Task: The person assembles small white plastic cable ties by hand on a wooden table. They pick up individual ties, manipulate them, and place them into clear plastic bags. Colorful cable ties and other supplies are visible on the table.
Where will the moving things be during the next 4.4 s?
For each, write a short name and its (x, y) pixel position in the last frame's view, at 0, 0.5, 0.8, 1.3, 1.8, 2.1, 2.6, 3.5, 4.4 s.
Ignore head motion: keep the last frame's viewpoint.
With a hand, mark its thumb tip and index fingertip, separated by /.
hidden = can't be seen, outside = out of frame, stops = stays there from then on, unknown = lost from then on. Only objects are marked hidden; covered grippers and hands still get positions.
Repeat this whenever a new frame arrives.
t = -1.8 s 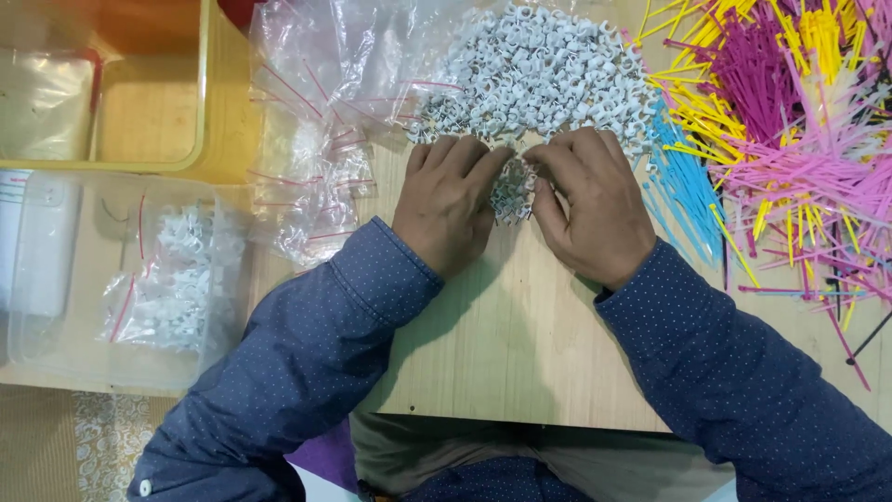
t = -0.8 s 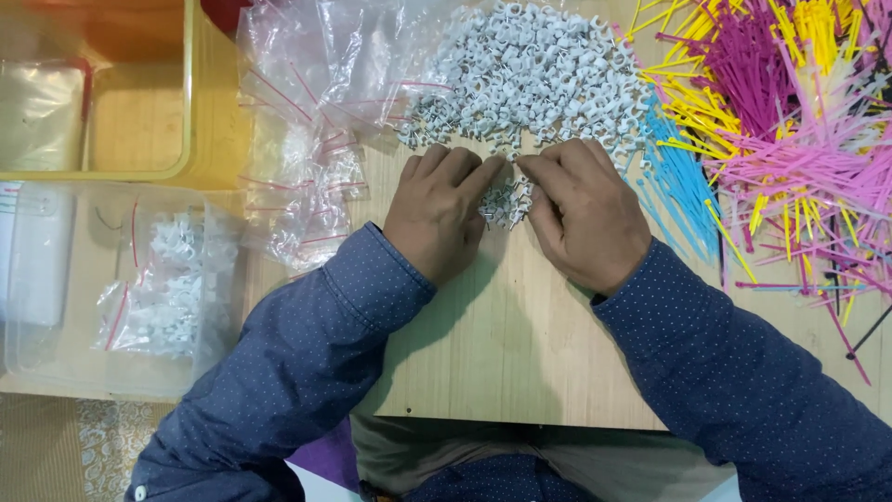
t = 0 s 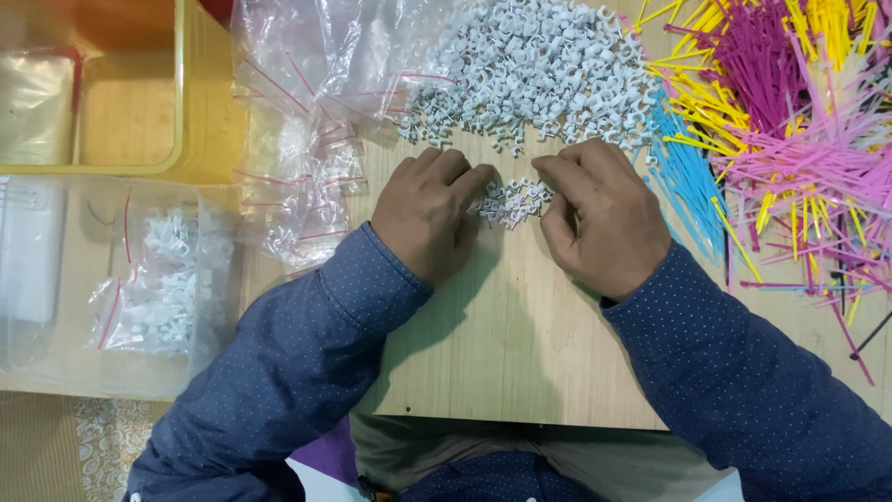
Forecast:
left hand: (460, 206)/(490, 172) (470, 225)/(500, 191) (463, 181)/(495, 133) (468, 172)/(498, 148) (469, 212)/(501, 161) (478, 232)/(513, 182) (478, 240)/(504, 180) (488, 245)/(506, 175) (408, 183)/(433, 196)
right hand: (565, 195)/(538, 168) (543, 207)/(518, 188) (550, 180)/(516, 150) (555, 162)/(523, 146) (539, 226)/(522, 158) (535, 233)/(517, 184) (518, 251)/(512, 183) (524, 261)/(522, 185) (520, 194)/(581, 244)

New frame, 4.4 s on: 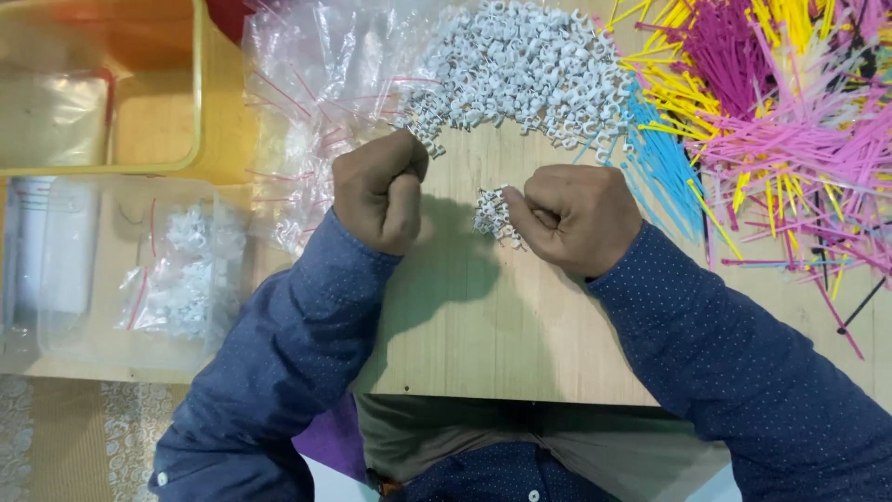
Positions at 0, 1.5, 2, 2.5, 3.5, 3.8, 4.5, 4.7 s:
small clear zip bag: hidden hidden (496, 222) (495, 185) (506, 213) (503, 211) (490, 209) (487, 210)
left hand: (403, 176)/(427, 188) (404, 132)/(407, 124) (486, 221)/(484, 191) (473, 190)/(473, 193) (502, 206)/(500, 206) (493, 203)/(497, 207) (521, 216)/(512, 161) (523, 225)/(512, 157)
right hand: (508, 186)/(567, 231) (580, 202)/(608, 240) (520, 195)/(512, 198) (522, 186)/(533, 174) (520, 198)/(497, 190) (519, 194)/(499, 192) (524, 196)/(527, 211) (520, 197)/(525, 212)

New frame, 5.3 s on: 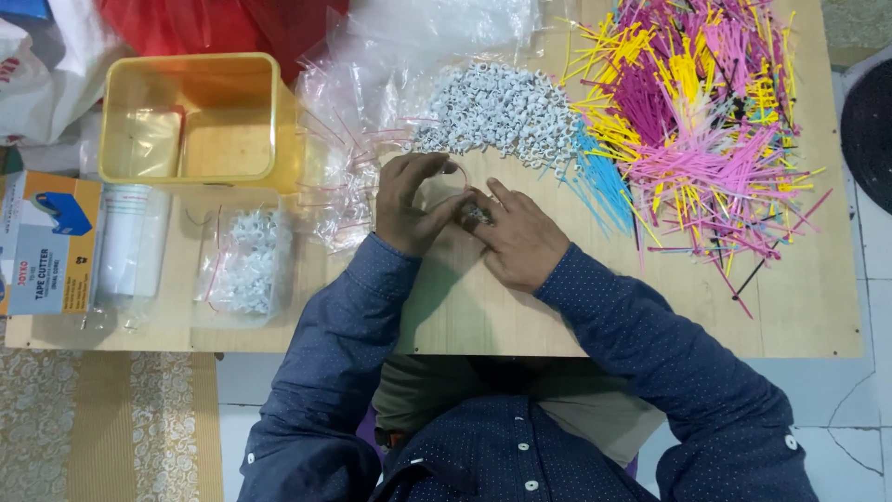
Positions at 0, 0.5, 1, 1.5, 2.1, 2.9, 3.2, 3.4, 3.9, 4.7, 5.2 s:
small bunch of white cable clips: (474, 215) (474, 229) (490, 229) (483, 229) (494, 223) (485, 197) (459, 204) hidden hidden hidden hidden
small clear zip bag: (443, 190) (446, 197) (449, 201) (446, 196) (453, 199) (457, 206) stops
left hand: (470, 197)/(445, 159) (475, 204)/(453, 164) (480, 212)/(458, 170) (477, 203)/(452, 163) (480, 207)/(457, 168) (485, 214)/(468, 175) (486, 218)/(466, 175) (484, 214)/(463, 173) (485, 213)/(464, 173) (487, 217)/(467, 175) (488, 221)/(469, 177)
right hand: (491, 246)/(468, 223) (491, 221)/(486, 222) (471, 182)/(462, 166) (475, 238)/(483, 204) (506, 244)/(477, 218) (500, 195)/(486, 182) (481, 191)/(468, 177) (517, 186)/(507, 169) (507, 218)/(499, 205) (504, 234)/(495, 223) (514, 198)/(508, 188)

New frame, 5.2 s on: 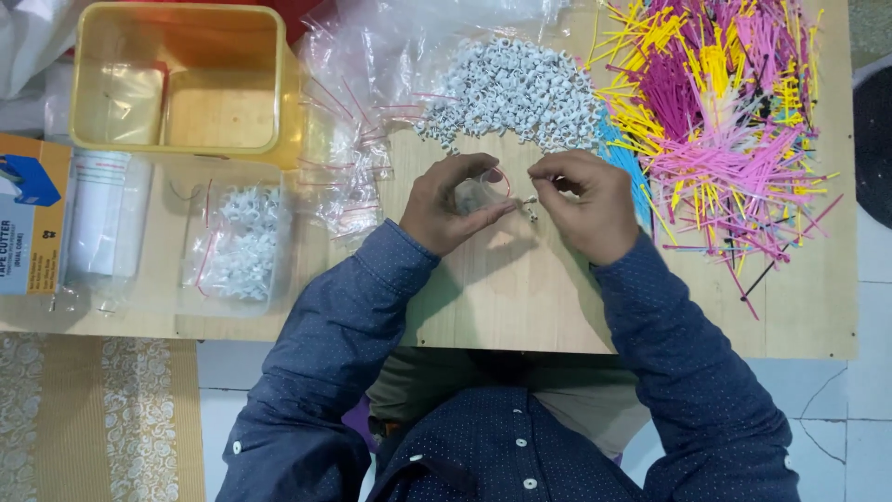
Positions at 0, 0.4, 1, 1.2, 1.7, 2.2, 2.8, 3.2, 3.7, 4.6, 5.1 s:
small bunch of white cable clips: hidden hidden hidden hidden hidden hidden hidden (502, 234) (520, 213) (224, 229) hidden
small clear zip bag: (481, 192) (481, 192) (483, 192) (482, 193) (483, 194) (484, 194) (488, 199) (500, 208) (508, 205) (218, 226) (243, 231)
left hand: (510, 210)/(493, 162) (510, 208)/(493, 160) (510, 210)/(494, 162) (511, 210)/(492, 160) (511, 210)/(494, 162) (512, 212)/(493, 164) (515, 212)/(495, 174) (523, 213)/(508, 177) (493, 191)/(483, 188) (173, 203)/(177, 203) (226, 198)/(194, 184)
right hand: (536, 185)/(531, 174) (526, 178)/(516, 164) (525, 207)/(523, 206) (534, 203)/(532, 200) (546, 178)/(527, 166) (523, 203)/(522, 204) (528, 197)/(521, 142) (513, 221)/(501, 178) (503, 214)/(515, 183) (258, 212)/(249, 196) (354, 200)/(348, 192)

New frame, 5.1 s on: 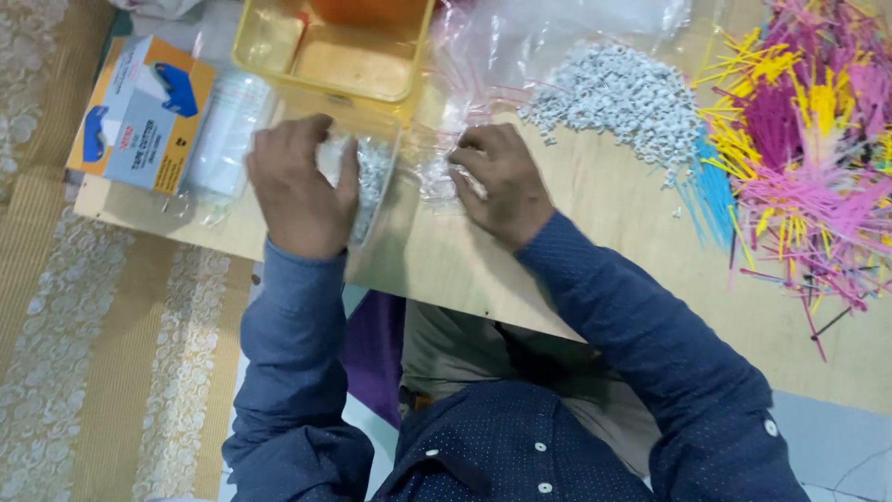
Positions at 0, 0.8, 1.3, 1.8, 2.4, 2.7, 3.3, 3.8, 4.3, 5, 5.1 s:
small bunch of white cable clips: hidden hidden hidden hidden (613, 136) (610, 136) (606, 159) (607, 164) (608, 164) (620, 164) (619, 164)
left hand: (349, 144)/(329, 125) (599, 151)/(616, 109) (595, 144)/(609, 139) (594, 137)/(605, 138) (589, 142)/(619, 121) (586, 130)/(608, 119) (594, 145)/(599, 149) (596, 146)/(611, 140) (592, 144)/(614, 127) (605, 150)/(623, 146) (606, 148)/(624, 142)
right hand: (453, 169)/(451, 160) (647, 163)/(659, 139) (637, 133)/(635, 122) (619, 145)/(617, 133) (625, 144)/(622, 134) (627, 143)/(624, 130) (631, 150)/(623, 140) (644, 146)/(633, 136) (634, 152)/(625, 145) (650, 167)/(632, 152) (659, 162)/(641, 147)

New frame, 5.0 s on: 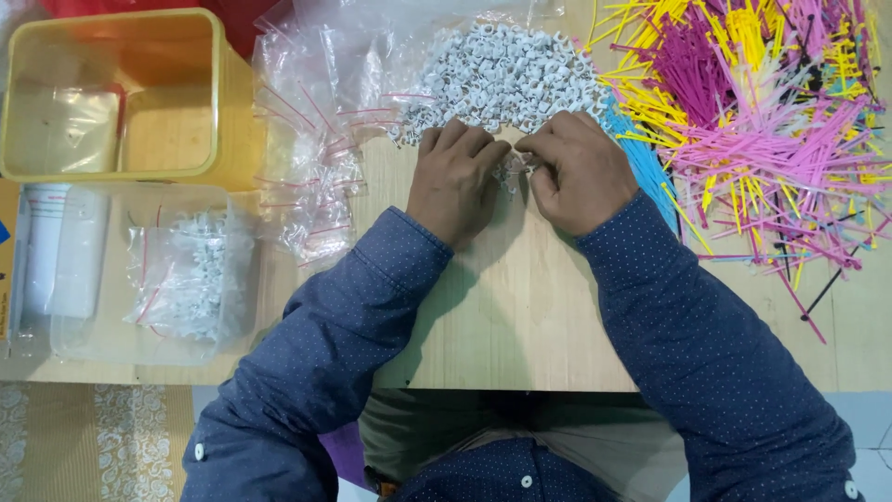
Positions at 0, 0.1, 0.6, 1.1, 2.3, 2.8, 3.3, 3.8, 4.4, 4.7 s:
small bunch of white cable clips: (511, 169) (509, 169) (514, 168) (510, 176) (516, 186) (513, 185) (512, 185) (517, 185) stops
left hand: (490, 157)/(508, 149) (489, 155)/(507, 144) (494, 162)/(513, 154) (494, 164)/(513, 151) (488, 171)/(509, 164) (487, 172)/(512, 163) (488, 172)/(515, 163) (496, 179)/(524, 161) (499, 180)/(526, 174) (497, 178)/(522, 163)
right hand: (545, 164)/(521, 151) (553, 156)/(529, 144) (571, 141)/(550, 136) (534, 186)/(526, 176) (565, 205)/(563, 197) (560, 156)/(555, 147) (559, 173)/(557, 164) (568, 190)/(568, 178) (580, 159)/(573, 151) (561, 150)/(560, 137)

